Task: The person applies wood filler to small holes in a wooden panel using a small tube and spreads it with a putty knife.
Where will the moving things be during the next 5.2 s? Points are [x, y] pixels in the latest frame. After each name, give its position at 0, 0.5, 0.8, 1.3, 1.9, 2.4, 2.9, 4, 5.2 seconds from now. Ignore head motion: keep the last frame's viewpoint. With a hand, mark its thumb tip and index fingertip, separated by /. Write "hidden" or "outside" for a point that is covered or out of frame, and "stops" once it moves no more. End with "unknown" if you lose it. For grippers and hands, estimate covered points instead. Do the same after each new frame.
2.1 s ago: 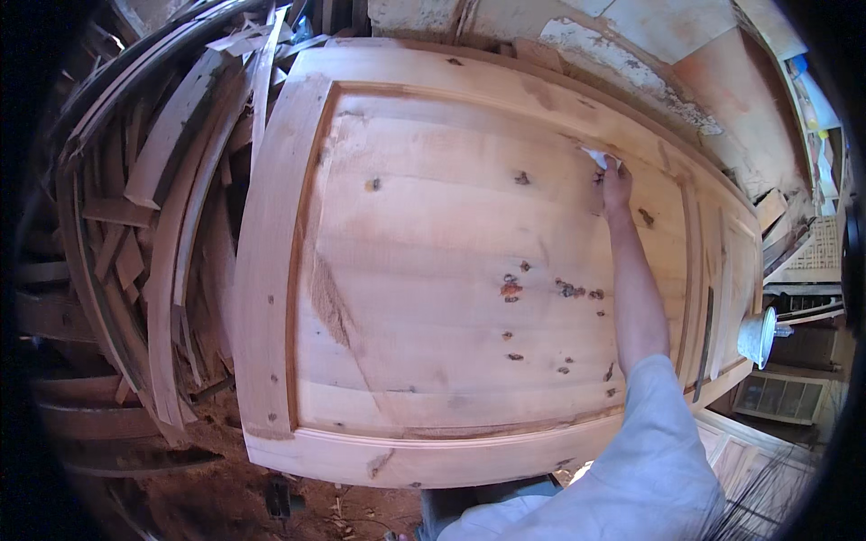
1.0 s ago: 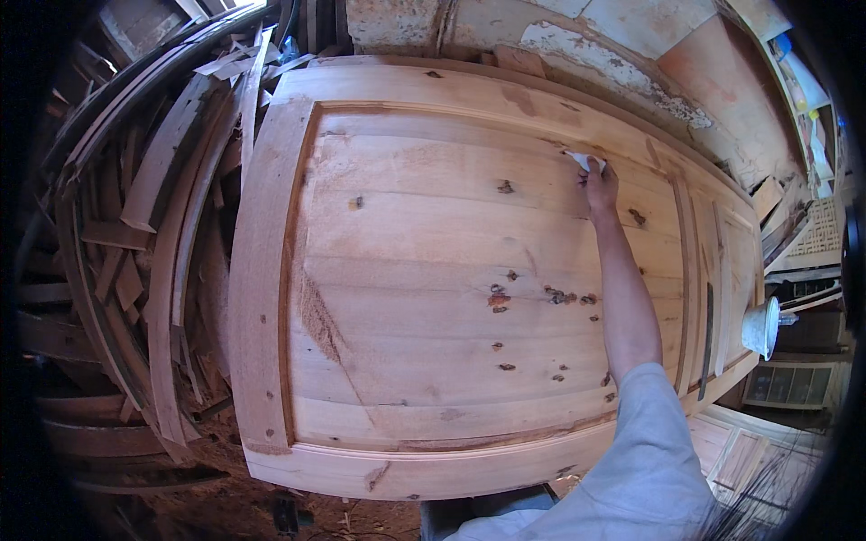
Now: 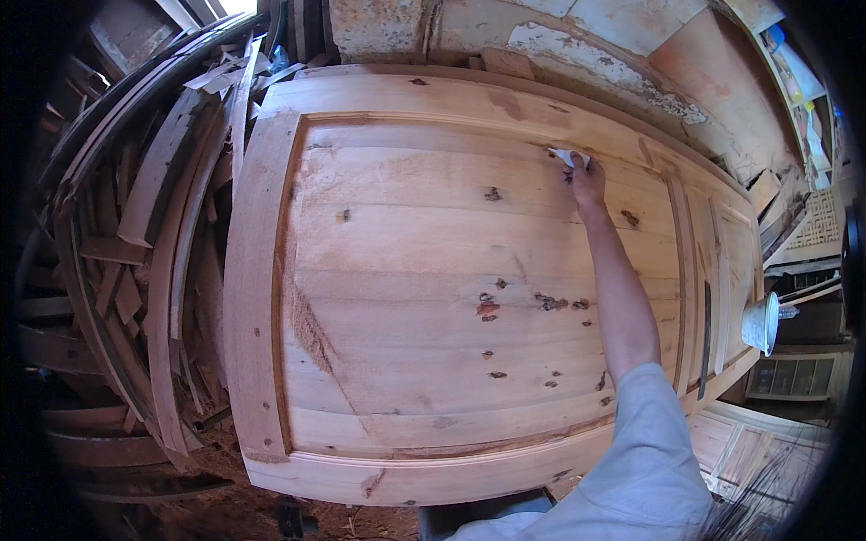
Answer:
small white glue bottle: [567, 157] [571, 158] [587, 167] [654, 340] [719, 412] [712, 426] [720, 396] [583, 112] [574, 112]
putty knife: hidden hidden hidden [377, 527] [378, 496] outside [433, 504] [407, 413] hidden
left hand: [414, 526]/[393, 521] [414, 524]/[393, 516] [411, 523]/[390, 513] [397, 535]/[379, 510] [378, 498]/[385, 494] outside [447, 503]/[433, 504] [415, 396]/[392, 399] unknown
right hand: [574, 152]/[570, 156] [574, 152]/[571, 157] [594, 165]/[587, 167] [664, 338]/[653, 342] [724, 413]/[716, 413] [718, 425]/[711, 426] [726, 397]/[718, 398] [591, 107]/[582, 112] [577, 106]/[573, 111]

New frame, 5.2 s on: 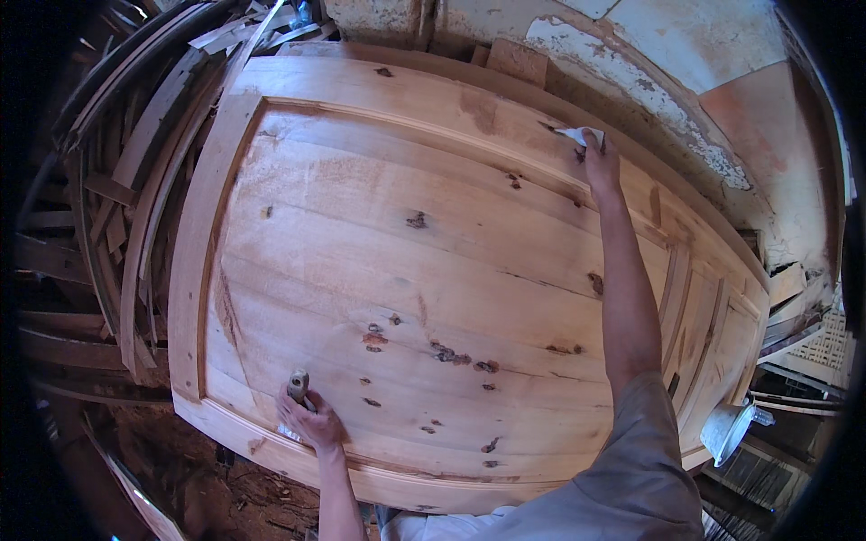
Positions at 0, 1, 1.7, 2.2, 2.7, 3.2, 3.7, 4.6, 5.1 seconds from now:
small white glue bottle: [580, 135] [577, 127] [579, 117] [535, 105] [571, 149] [624, 444] [628, 506] outside outside
putty knife: hidden [295, 398] [297, 398] [297, 396] [298, 397] [292, 387] [309, 517] [322, 496] [342, 509]
right hand: [585, 130]/[581, 134] [581, 120]/[576, 124] [584, 111]/[577, 114] [538, 99]/[535, 104] [583, 149]/[569, 147] [634, 441]/[621, 443] [635, 507]/[628, 504] outside outside

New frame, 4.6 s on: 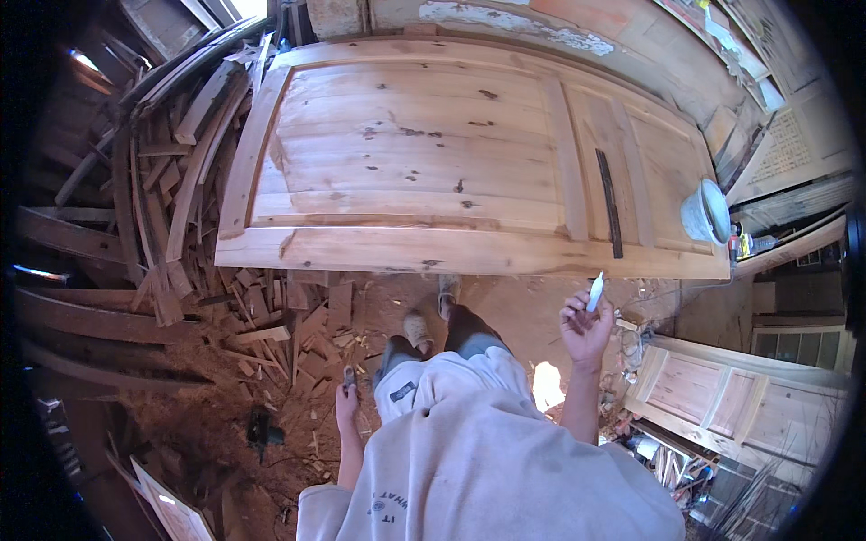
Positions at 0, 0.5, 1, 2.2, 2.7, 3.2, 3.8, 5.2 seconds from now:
small white glue bottle: [595, 292] [600, 277] [615, 194] [393, 185] [365, 197] [364, 198] [365, 196] [373, 197]
putty knife: [349, 379] [369, 378] [399, 327] [321, 304] [338, 347] [331, 336] stops
left hand: [352, 386]/[348, 386] [366, 377]/[369, 387] [401, 329]/[394, 325] [329, 301]/[329, 312] [351, 364]/[353, 378] [339, 348]/[341, 362] stops
right hand: [603, 293]/[593, 293] [608, 278]/[599, 277] [621, 196]/[612, 194] [393, 180]/[394, 185] [361, 195]/[366, 199] [361, 194]/[368, 200] [362, 192]/[368, 199] [372, 192]/[376, 200]

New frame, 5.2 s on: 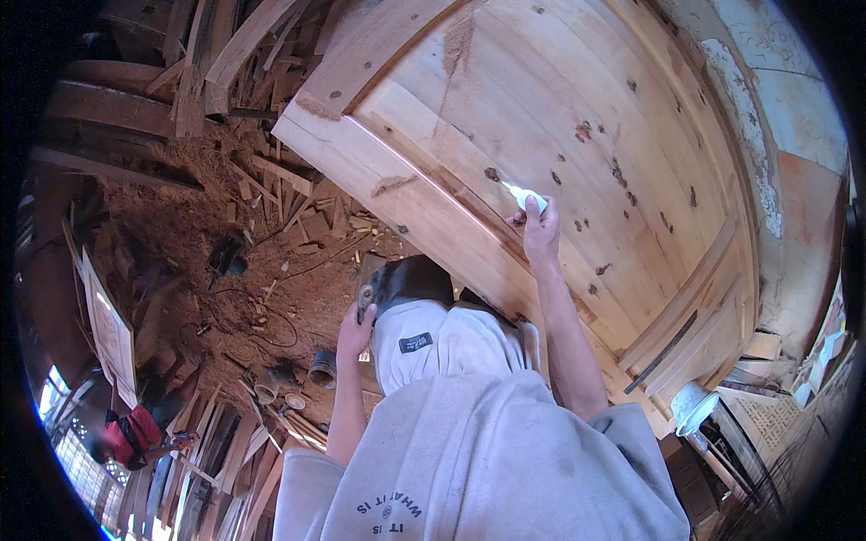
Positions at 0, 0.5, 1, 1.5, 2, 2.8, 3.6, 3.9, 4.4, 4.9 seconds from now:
small white glue bottle: [526, 199] [528, 200] [531, 202] [524, 192] [523, 190] [534, 203] [538, 209] [563, 219] [587, 232] [507, 140]
putty knife: [367, 288] [367, 285] [370, 283] [367, 280] [364, 279] [367, 280] [369, 275] [366, 277] [369, 271] [351, 292]
left hand: [374, 307]/[369, 311] [374, 303]/[368, 306] [376, 300]/[370, 298] [376, 295]/[369, 296] [372, 294]/[365, 295] [374, 292]/[368, 293] [376, 288]/[370, 286] [375, 287]/[369, 285] [377, 281]/[368, 283] [357, 301]/[353, 308]
right hand: [531, 196]/[525, 201] [532, 196]/[527, 202] [533, 198]/[529, 203] [528, 188]/[523, 194] [528, 186]/[522, 192] [537, 197]/[531, 203] [543, 206]/[537, 210] [568, 218]/[560, 219] [597, 238]/[585, 231] [504, 140]/[501, 143]

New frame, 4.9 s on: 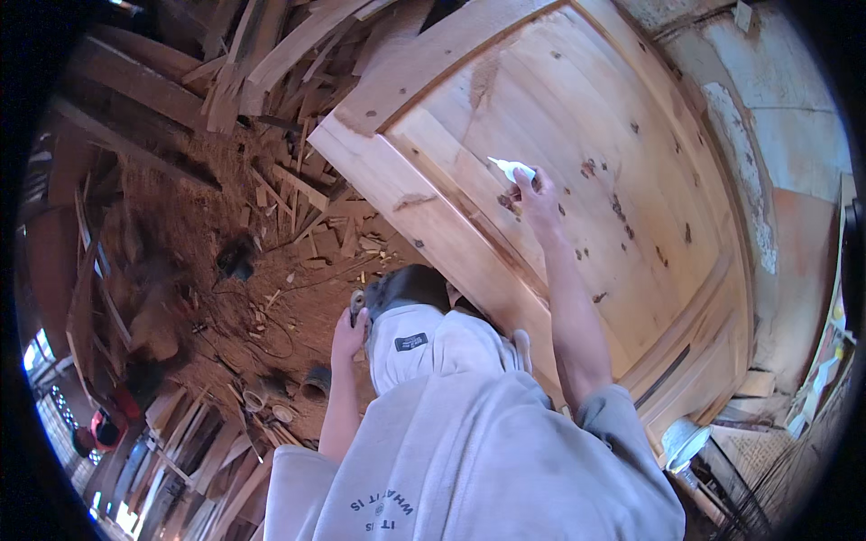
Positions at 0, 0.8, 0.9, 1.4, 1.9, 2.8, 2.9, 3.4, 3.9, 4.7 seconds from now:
small white glue bottle: [516, 170] [505, 170] [508, 172] [571, 209] [624, 284] [627, 349] [612, 350] [521, 378] [525, 409] [458, 324]
putty knife: [356, 304] [354, 318] [357, 316] [364, 302] [370, 265] [374, 287] [370, 293] [407, 342] [480, 366] [470, 267]
left hand: [361, 313]/[357, 320] [363, 323]/[360, 332] [365, 322]/[362, 330] [374, 309]/[367, 312] [382, 276]/[371, 277] [377, 294]/[366, 293] [372, 301]/[362, 299] [408, 354]/[411, 338] [452, 397]/[487, 376] [475, 338]/[483, 305]
right hand: [513, 170]/[510, 173] [506, 167]/[509, 175] [508, 168]/[511, 176] [581, 211]/[572, 210] [634, 291]/[622, 290] [631, 358]/[620, 351] [617, 362]/[606, 355] [523, 388]/[520, 375] [528, 420]/[521, 407] [475, 336]/[474, 322]

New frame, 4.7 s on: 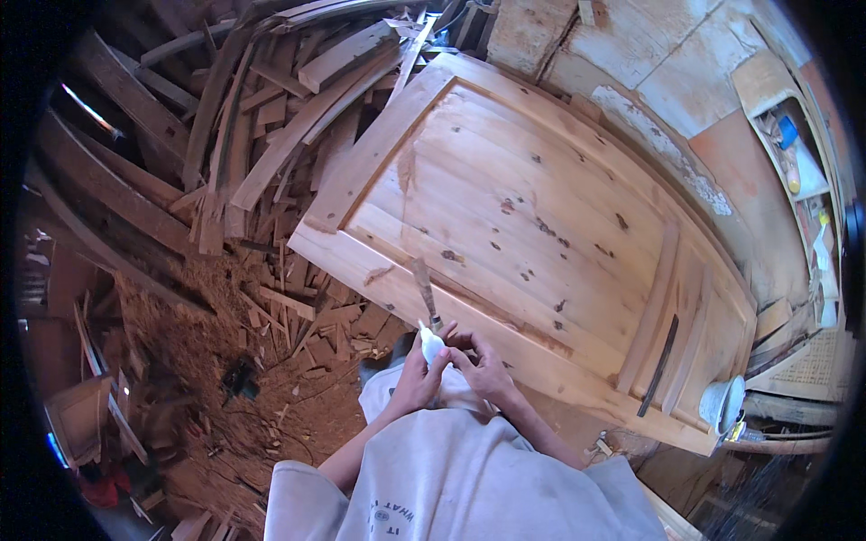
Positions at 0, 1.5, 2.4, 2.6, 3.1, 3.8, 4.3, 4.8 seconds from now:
small white glue bottle: [432, 346] [319, 288] [320, 295] [324, 284] [320, 290] [317, 282] [309, 278] [324, 261]
putty knife: [429, 300] [442, 203] [425, 237] [426, 216] [486, 196] [506, 149] [481, 128] [450, 176]
left hand: [447, 352]/[448, 328] [336, 280]/[336, 270] [332, 285]/[331, 276] [338, 272]/[337, 265] [332, 277]/[327, 269] [331, 268]/[326, 263] [319, 265]/[313, 259] [336, 250]/[331, 246]
right hand: [449, 354]/[446, 345] [435, 220]/[440, 202] [425, 257]/[428, 235] [423, 232]/[428, 211] [488, 210]/[488, 200] [502, 158]/[506, 151] [474, 133]/[480, 125] [445, 190]/[449, 176]

